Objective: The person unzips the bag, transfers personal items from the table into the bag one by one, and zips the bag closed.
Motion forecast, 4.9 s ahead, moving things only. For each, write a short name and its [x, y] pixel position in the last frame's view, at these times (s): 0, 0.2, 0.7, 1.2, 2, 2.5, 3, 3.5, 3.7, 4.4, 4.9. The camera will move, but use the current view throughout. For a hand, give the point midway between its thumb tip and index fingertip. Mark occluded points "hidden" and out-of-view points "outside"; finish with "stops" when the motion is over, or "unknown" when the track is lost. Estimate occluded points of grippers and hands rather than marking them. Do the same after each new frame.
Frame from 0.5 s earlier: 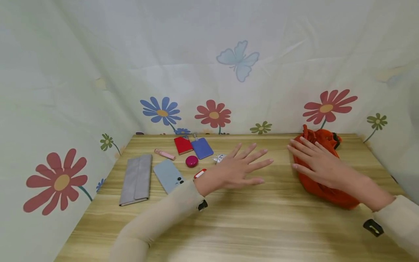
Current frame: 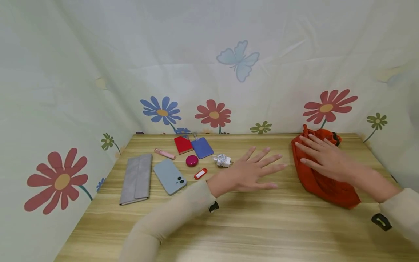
orange zippered bag: [322, 176] [322, 176] [322, 176] [322, 176] [325, 163] [319, 167] [324, 167] [320, 165] [320, 164] [317, 167] [313, 166]
left hand: [276, 174] [282, 176] [306, 185] [321, 189] [317, 185] [296, 178] [294, 171] [309, 178] [305, 174] [296, 158] [306, 164]
right hand: [292, 153] [294, 150] [302, 148] [307, 152] [309, 154] [316, 159] [317, 160] [319, 162] [321, 163] [315, 163] [312, 165]

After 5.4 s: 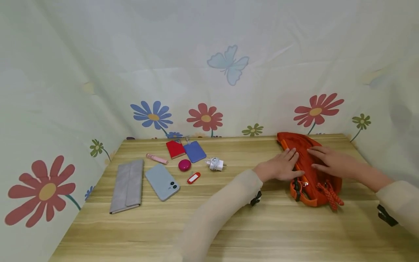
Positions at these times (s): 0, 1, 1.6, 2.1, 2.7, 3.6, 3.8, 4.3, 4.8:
orange zippered bag: [308, 166] [307, 167] [306, 164] [305, 163] [285, 172] [266, 181] stops
left hand: [295, 162] [249, 181] [276, 178] [268, 175] [240, 175] [232, 185] [238, 195] [241, 203] [243, 212]
right hand: [302, 159] [290, 160] [294, 152] [291, 146] [270, 155] [254, 172] [253, 176] [253, 174] [252, 180]

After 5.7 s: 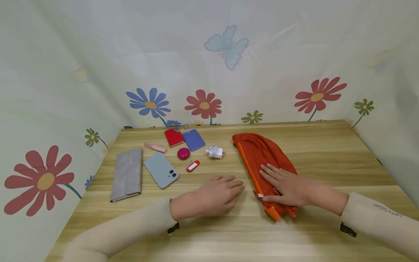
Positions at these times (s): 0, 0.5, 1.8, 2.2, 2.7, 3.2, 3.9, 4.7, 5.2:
orange zippered bag: [265, 171] [265, 163] [265, 163] [265, 164] [266, 164] [267, 165] [266, 162] [270, 157] [267, 163]
left hand: [237, 192] [243, 177] [245, 185] [244, 186] [249, 182] [249, 185] [256, 171] [254, 163] [245, 184]
right hand: [256, 182] [255, 167] [271, 176] [275, 179] [262, 174] [272, 179] [263, 161] [270, 167] [261, 177]

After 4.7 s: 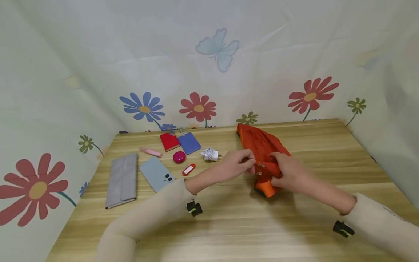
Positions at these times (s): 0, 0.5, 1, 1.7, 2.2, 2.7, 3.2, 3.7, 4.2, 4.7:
orange zippered bag: [264, 158] [262, 164] [262, 160] [267, 160] [268, 157] [260, 160] [258, 164] [261, 165] [264, 164] [266, 162]
left hand: [249, 165] [240, 185] [238, 183] [240, 167] [238, 165] [233, 150] [227, 142] [231, 138] [227, 131] [230, 136]
right hand: [265, 168] [256, 179] [254, 178] [255, 178] [254, 178] [249, 174] [252, 173] [243, 162] [246, 163] [251, 158]

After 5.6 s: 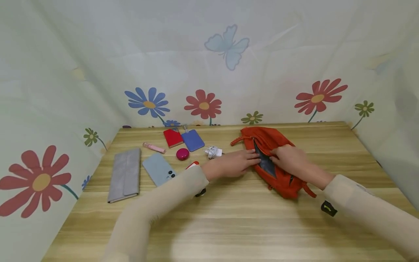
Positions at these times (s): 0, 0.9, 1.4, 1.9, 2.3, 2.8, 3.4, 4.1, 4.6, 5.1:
gray long wallet: [125, 175] [125, 175] [125, 175] [125, 175] [125, 175] [126, 172] [126, 173] [121, 172] [118, 154] [183, 137]
left hand: [250, 165] [247, 165] [246, 168] [206, 156] [141, 159] [132, 168] [130, 169] [124, 177] [117, 158] [174, 145]
right hand: [264, 154] [265, 146] [265, 139] stops

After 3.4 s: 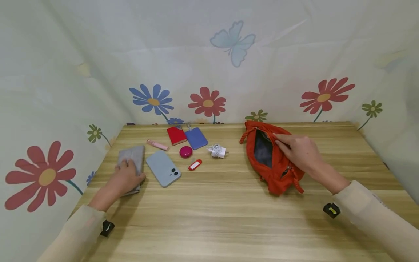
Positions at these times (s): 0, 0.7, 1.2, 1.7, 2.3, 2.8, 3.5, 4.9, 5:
gray long wallet: [130, 170] [125, 169] [122, 151] [187, 134] [246, 144] [243, 145] [250, 157] [254, 141] [252, 138]
left hand: [134, 166] [127, 174] [121, 155] [178, 143] [235, 147] [250, 147] [238, 165] [249, 141] [247, 140]
right hand: [269, 139] [269, 138] [270, 137] [269, 137] [269, 136] [264, 137] [264, 137] [263, 132] [265, 133]

